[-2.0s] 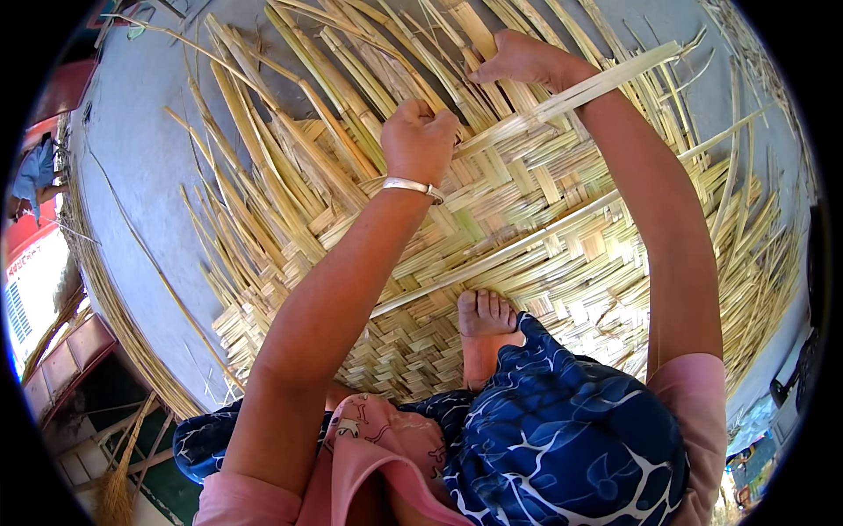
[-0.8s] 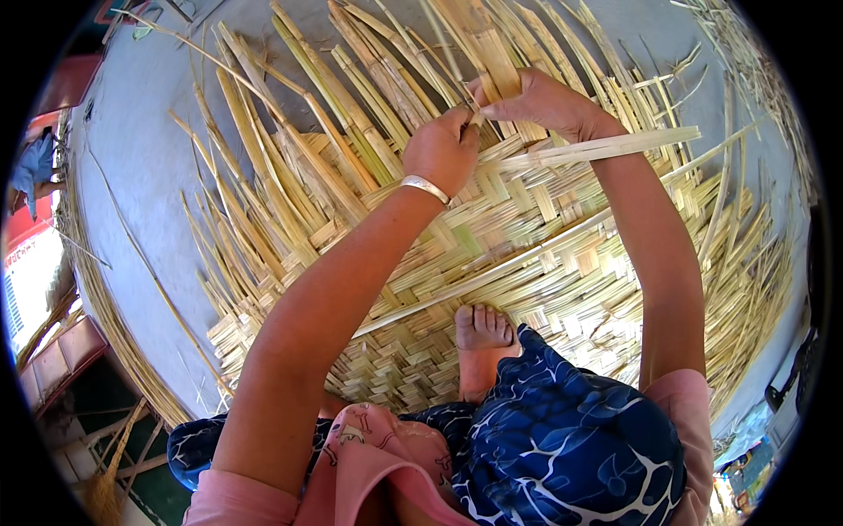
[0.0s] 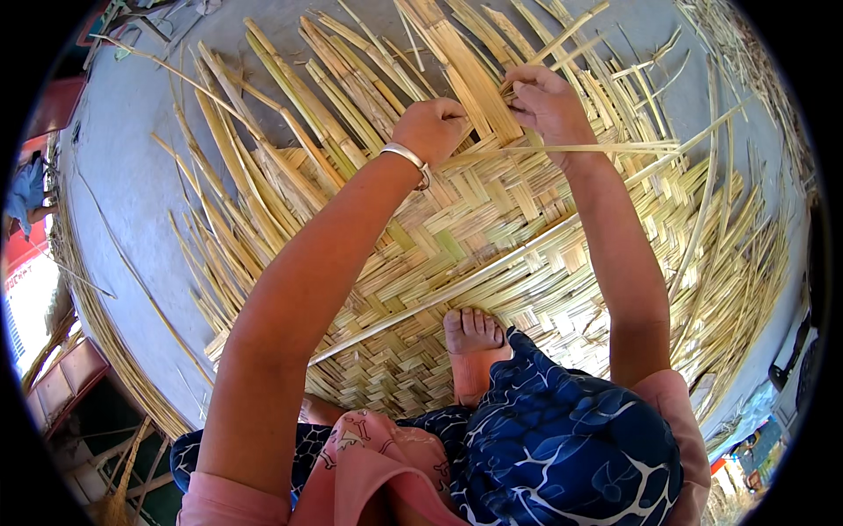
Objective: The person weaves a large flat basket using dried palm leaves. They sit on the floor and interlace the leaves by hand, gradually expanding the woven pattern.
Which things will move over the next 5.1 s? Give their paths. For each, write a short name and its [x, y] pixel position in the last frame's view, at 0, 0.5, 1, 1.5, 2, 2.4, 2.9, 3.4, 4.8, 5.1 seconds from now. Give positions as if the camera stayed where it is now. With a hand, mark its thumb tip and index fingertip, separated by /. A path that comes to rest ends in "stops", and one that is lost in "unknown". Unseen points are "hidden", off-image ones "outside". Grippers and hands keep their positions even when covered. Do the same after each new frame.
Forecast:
split palm leaf strip: [547, 50] [553, 53] [607, 87] [580, 67] [595, 73] [601, 82] [606, 88] [537, 46] [498, 34] [502, 36]
left hand: [462, 123]/[458, 118] [469, 123]/[468, 123] [471, 124]/[471, 125] [473, 121]/[468, 121] [470, 123]/[467, 125] [474, 131]/[470, 117] [549, 114]/[532, 107] [538, 95]/[523, 95] [526, 94]/[520, 99] [526, 100]/[516, 99]
right hand: [516, 84]/[506, 75] [522, 74]/[513, 75] [532, 93]/[530, 91] [531, 85]/[527, 85] [529, 86]/[530, 84] [537, 97]/[538, 99] [575, 91]/[571, 88] [534, 37]/[545, 54] [541, 75]/[531, 57] [548, 86]/[534, 69]

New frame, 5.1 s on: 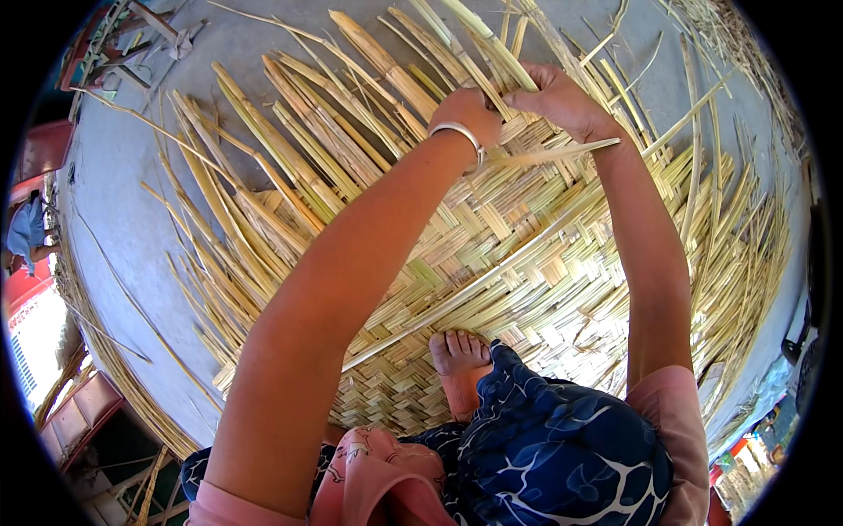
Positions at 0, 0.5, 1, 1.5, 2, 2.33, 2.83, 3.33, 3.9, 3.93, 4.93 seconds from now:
wide flat palm leaf strip: [540, 156] [540, 156] [458, 110] [395, 156] [306, 154] [284, 179] [273, 172] [292, 259] [293, 244] stops
split palm leaf strip: [458, 50] [457, 69] hidden hidden hidden hidden hidden hidden hidden hidden hidden
left hand: [490, 113]/[481, 114] [475, 114]/[479, 108] [413, 167]/[410, 177] [288, 211]/[286, 205] [277, 220]/[281, 213] [282, 239]/[289, 224] [283, 237]/[286, 230] [278, 224]/[272, 227] [270, 206]/[276, 210] [273, 201]/[281, 205] [264, 206]/[270, 209]
right hand: [505, 98]/[491, 82] [509, 102]/[513, 82] [521, 97]/[534, 57] [370, 203]/[367, 200] [304, 166]/[300, 171] [277, 166]/[276, 171] [277, 184]/[287, 186] [295, 214]/[304, 199] [290, 220]/[290, 204] [287, 223]/[287, 207] [268, 240]/[282, 220]

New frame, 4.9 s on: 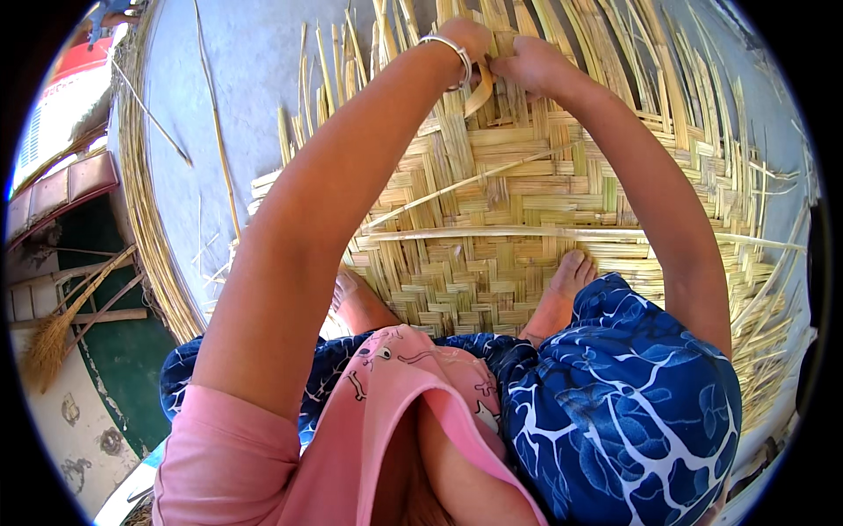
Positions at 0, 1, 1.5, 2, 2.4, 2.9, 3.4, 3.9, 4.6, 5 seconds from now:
wide flat palm leaf strip: [482, 89] [496, 100] [630, 83] [625, 64] [640, 127] [638, 128] [629, 117] [518, 31] [621, 58] [671, 111]
left hand: [477, 42]/[476, 49] [508, 23]/[521, 34] [523, 34]/[537, 52] [520, 72]/[508, 76] [515, 83]/[493, 86] [514, 95]/[498, 94] [567, 127]/[553, 104] [544, 92]/[531, 95] [554, 100]/[546, 92] [559, 93]/[554, 83]
right hand: [489, 64]/[499, 63] [534, 32]/[512, 28] [604, 82]/[595, 74] [611, 77]/[601, 65] [618, 124]/[606, 111] [623, 125]/[612, 111] [640, 127]/[631, 113] [561, 53]/[562, 36] [608, 58]/[600, 53] [646, 112]/[640, 103]

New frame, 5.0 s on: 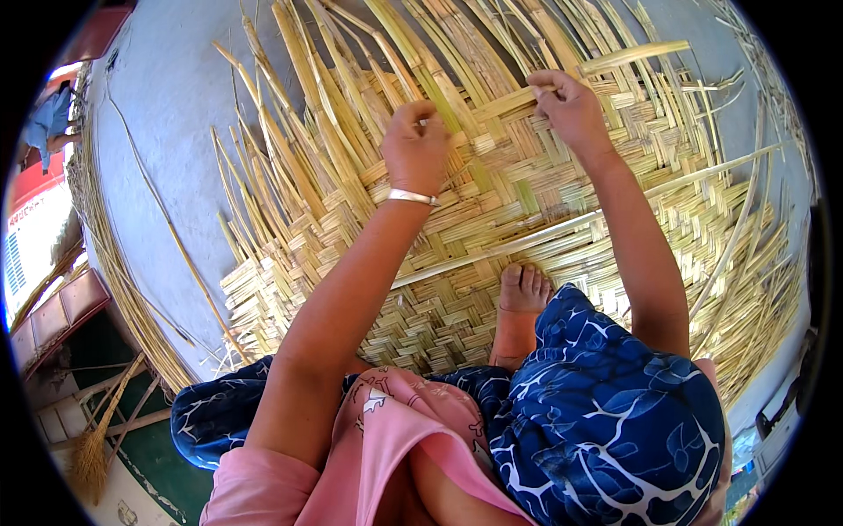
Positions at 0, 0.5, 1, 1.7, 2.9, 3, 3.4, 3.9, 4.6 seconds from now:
wide flat palm leaf strip: [566, 76] [547, 68] [482, 44] [482, 48] [593, 68] [602, 76] [606, 76] [600, 41] [577, 33]
left hand: [440, 115]/[433, 106] [515, 104]/[491, 105] [497, 90]/[479, 97] [494, 90]/[479, 96] [493, 95]/[491, 91] [491, 98]/[488, 92] [563, 88]/[556, 69] [596, 73]/[576, 73] [585, 62]/[569, 62]
right hand: [540, 91]/[532, 83] [580, 58]/[570, 53] [532, 57]/[535, 45] [524, 64]/[522, 44] [595, 59]/[589, 52] [600, 70]/[594, 64] [627, 72]/[617, 62] [633, 53]/[629, 47] [612, 39]/[598, 25]

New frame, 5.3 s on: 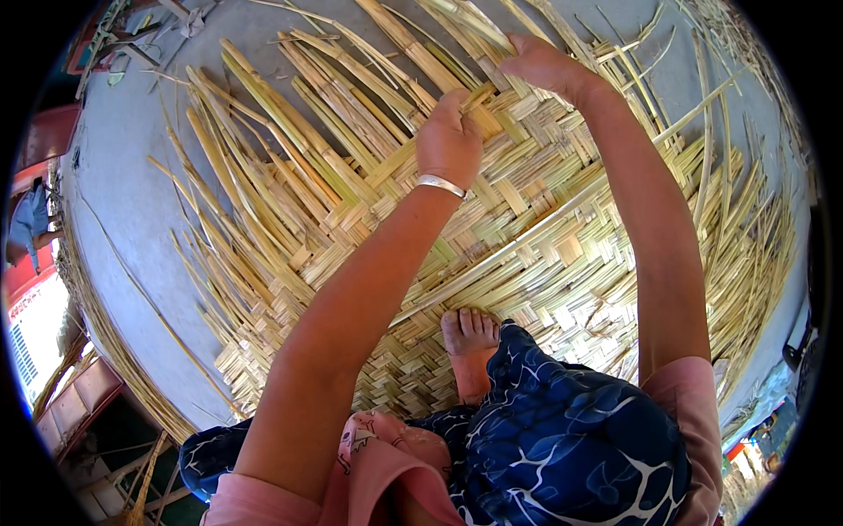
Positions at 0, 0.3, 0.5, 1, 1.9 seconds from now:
long palm leaf strip: [537, 237] [537, 237] [537, 237] [467, 268] [493, 263]
left hand: [468, 114]/[465, 95] [471, 134]/[475, 105] [464, 157]/[455, 118] [398, 326]/[393, 317] [303, 355]/[292, 346]
right hand: [497, 67]/[493, 50] [501, 75]/[506, 46] [531, 73]/[535, 41] [438, 309]/[416, 292] [453, 314]/[455, 307]

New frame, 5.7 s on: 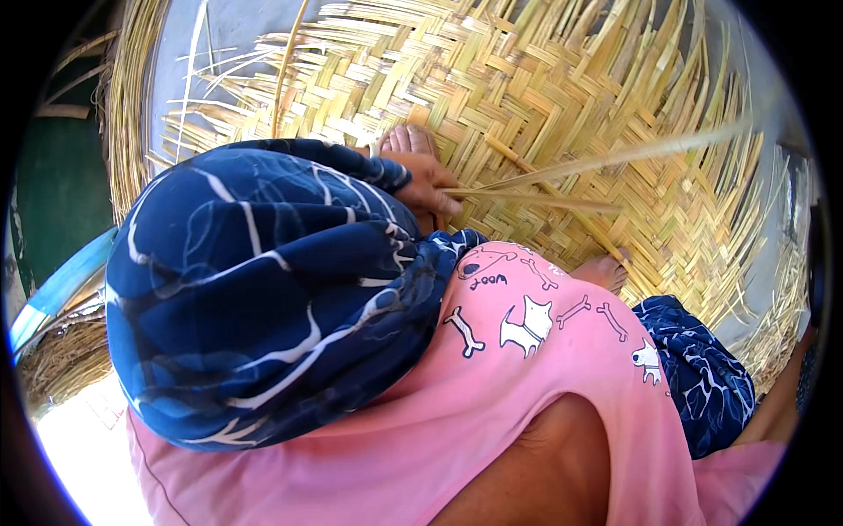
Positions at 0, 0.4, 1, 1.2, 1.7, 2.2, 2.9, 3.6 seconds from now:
long palm leaf strip: [580, 217] [580, 217] [580, 217] [597, 225] [769, 252] [707, 188] [716, 208] [661, 64]
thin palm leaf strip: [566, 168] [345, 38] [309, 15] outside outside [718, 157] [713, 169] outside
left hand: [460, 202]/[453, 191] [364, 141]/[355, 142] [297, 56]/[275, 63] outside outside [727, 156]/[710, 164] [697, 220]/[685, 197] unknown

